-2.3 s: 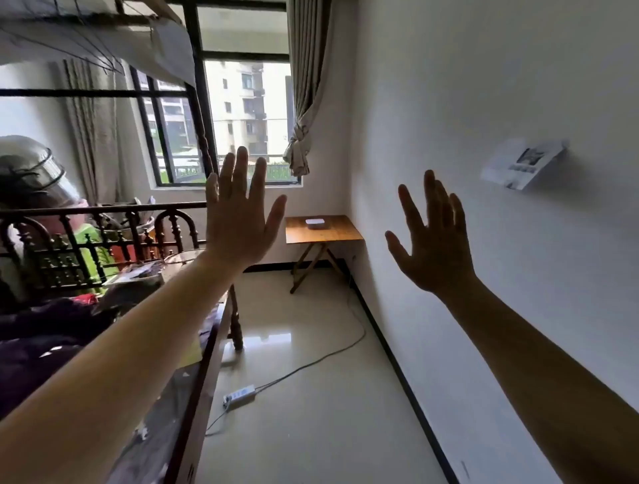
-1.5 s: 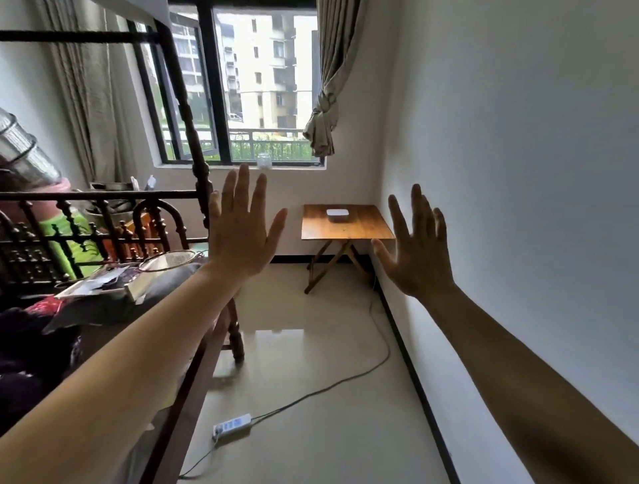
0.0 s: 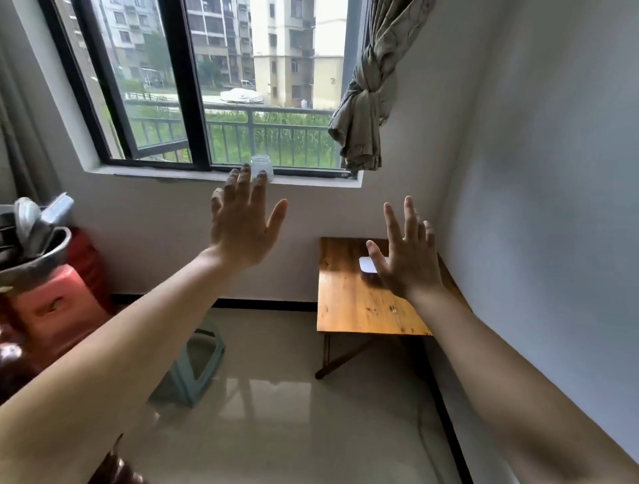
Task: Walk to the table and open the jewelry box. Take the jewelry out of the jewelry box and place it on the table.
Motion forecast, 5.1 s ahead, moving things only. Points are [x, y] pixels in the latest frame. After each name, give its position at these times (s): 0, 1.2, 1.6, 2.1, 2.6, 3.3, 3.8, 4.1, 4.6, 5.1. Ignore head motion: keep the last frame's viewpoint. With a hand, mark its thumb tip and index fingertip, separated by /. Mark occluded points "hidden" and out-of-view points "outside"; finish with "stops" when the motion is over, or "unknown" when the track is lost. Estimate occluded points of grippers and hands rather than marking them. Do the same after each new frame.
left hand: [281, 200]/[259, 172] [364, 182]/[367, 176] [378, 198]/[383, 200] [364, 249]/[360, 252] [365, 258]/[365, 258] [356, 274]/[370, 264] [368, 244]/[365, 249] [363, 249]/[367, 250] [357, 249]/[356, 253] [356, 249]/[356, 252]
right hand: [370, 244]/[390, 205] [388, 195]/[404, 190] [397, 217]/[414, 215] [387, 259]/[401, 260] [380, 273]/[393, 274] [360, 281]/[384, 281] [360, 274]/[383, 279] [358, 269]/[379, 275] [365, 259]/[382, 266] [368, 256]/[369, 257]

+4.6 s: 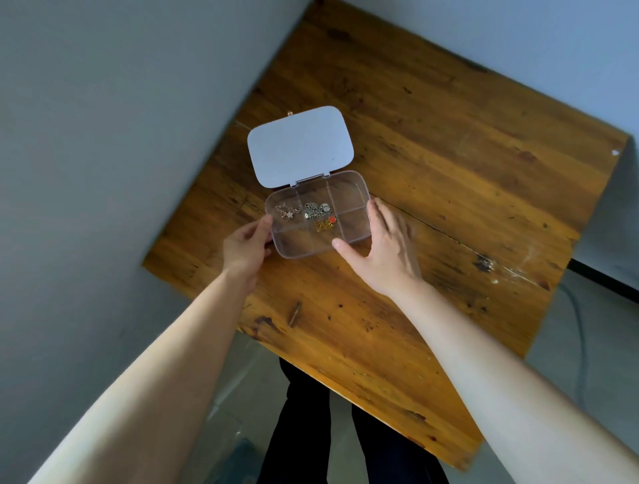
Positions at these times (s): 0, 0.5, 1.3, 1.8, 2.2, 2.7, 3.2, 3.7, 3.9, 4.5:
thin chain with star charm: [289, 213] [289, 213] [289, 213] [311, 222] [332, 231] [367, 245] [350, 308] stops
silver necklace with round pendant: [316, 210] [305, 207] [318, 196] [352, 202] [369, 201] [433, 242] [392, 302] stops
left hand: [269, 218]/[269, 220] [266, 217]/[270, 221] [273, 214]/[269, 207] [277, 220]/[286, 217] [287, 208]/[293, 205] [356, 249]/[348, 243] [332, 306]/[332, 299] [299, 269]/[288, 238] [293, 274]/[287, 239] [281, 288]/[288, 238]
right hand: [338, 236]/[368, 199] [309, 205]/[306, 199] [323, 193]/[323, 187] [357, 186]/[360, 180] [378, 178]/[376, 177] [448, 207]/[444, 206] [405, 302]/[401, 291] [379, 260]/[371, 248] [345, 233]/[338, 222] [328, 230]/[328, 228]

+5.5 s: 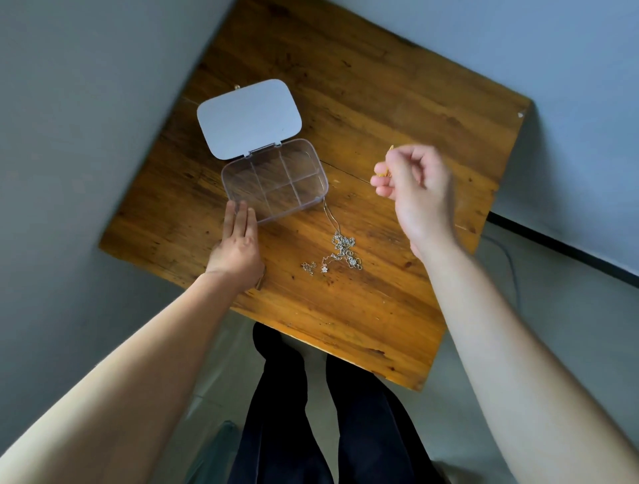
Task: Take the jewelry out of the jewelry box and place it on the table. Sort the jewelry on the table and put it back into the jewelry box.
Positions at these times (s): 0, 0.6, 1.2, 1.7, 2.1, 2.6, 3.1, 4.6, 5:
gold necklace with red pendant: [388, 168] [378, 246] stops
thin chain with star charm: [316, 267] [316, 267] [316, 267] [316, 267] [330, 261] [325, 267] [325, 264] [269, 180] [221, 159]
silver necklace with round pendant: [345, 250] [345, 250] [336, 201] [358, 261] [374, 268] [371, 280] [366, 270] [328, 149] [265, 125]
left hand: [244, 250]/[244, 204] [245, 251]/[243, 205] [244, 251]/[243, 204] [313, 268]/[294, 243] [327, 272]/[322, 269] [318, 279]/[314, 271] [318, 274]/[319, 277] [244, 150]/[247, 149] [201, 114]/[202, 113]
right hand: [393, 154]/[390, 156] [355, 251]/[356, 236] [336, 200]/[334, 205] [366, 268]/[364, 270] [385, 271]/[382, 274] [380, 296]/[385, 289] [366, 278]/[369, 277] [329, 149]/[322, 146] [269, 125]/[267, 127]

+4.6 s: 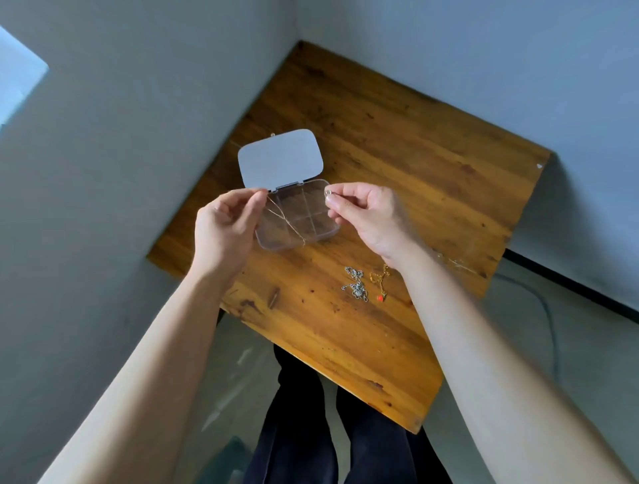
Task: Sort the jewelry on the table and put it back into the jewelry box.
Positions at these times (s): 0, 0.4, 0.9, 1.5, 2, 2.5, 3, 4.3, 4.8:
thin chain with star charm: [281, 216] [248, 197] [259, 203] [272, 217] stops
silver necklace with round pendant: [329, 195] [288, 171] [291, 208] stops
chunky silver chain: [356, 289] [356, 289] [356, 289] [356, 289] [356, 289] [356, 289] [369, 296] [313, 266] [269, 234]
small silver chain: [353, 272] [353, 272] [353, 272] [353, 272] [353, 271] [390, 252] [401, 291] hidden [313, 219]
left hand: [261, 192]/[265, 191] [232, 163]/[234, 161] [245, 176]/[243, 173] [272, 211]/[273, 203] [331, 305]/[326, 280] [342, 303]/[330, 282] [364, 298]/[359, 297] [310, 265]/[310, 264] [263, 234]/[261, 228]
right hand: [331, 195]/[326, 191] [289, 170]/[288, 171] [300, 201]/[294, 200] [345, 223]/[335, 216] [357, 273]/[364, 270] [394, 260]/[394, 260] [409, 283]/[409, 280] [378, 298]/[378, 297] [322, 208]/[328, 193]

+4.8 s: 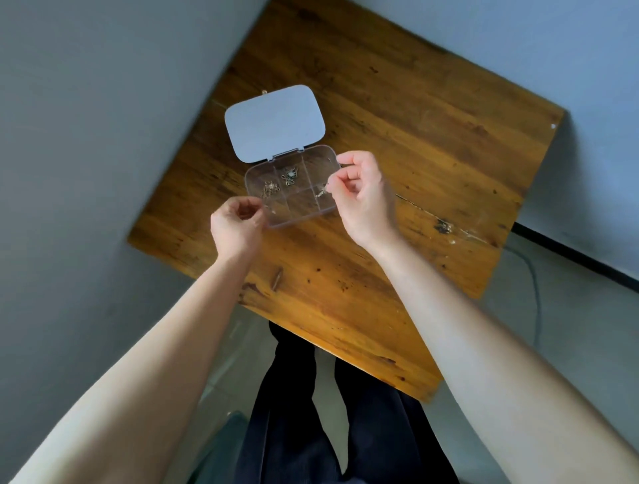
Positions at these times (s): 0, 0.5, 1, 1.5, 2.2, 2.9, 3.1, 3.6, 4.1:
gold necklace with red pendant: [398, 259] [398, 259] [398, 259] [398, 259] [398, 259] [397, 252] [439, 219] [470, 169] [469, 170]
small silver chain: [323, 192] [293, 190] [288, 192] [298, 198] [307, 204] stops
left hand: [264, 211]/[262, 204] [266, 210]/[264, 207] [265, 212]/[264, 209] [265, 212]/[263, 209] [297, 230]/[294, 214] [355, 273]/[359, 249] [350, 273]/[357, 250] [345, 275]/[356, 251] [300, 182]/[300, 168]
right hand: [334, 178]/[340, 160] [303, 178]/[302, 160] [294, 189]/[286, 181] [295, 175]/[289, 169] [367, 208]/[363, 197] [406, 250]/[404, 254] [448, 209]/[443, 214] [461, 179]/[472, 172] [378, 158]/[376, 164]

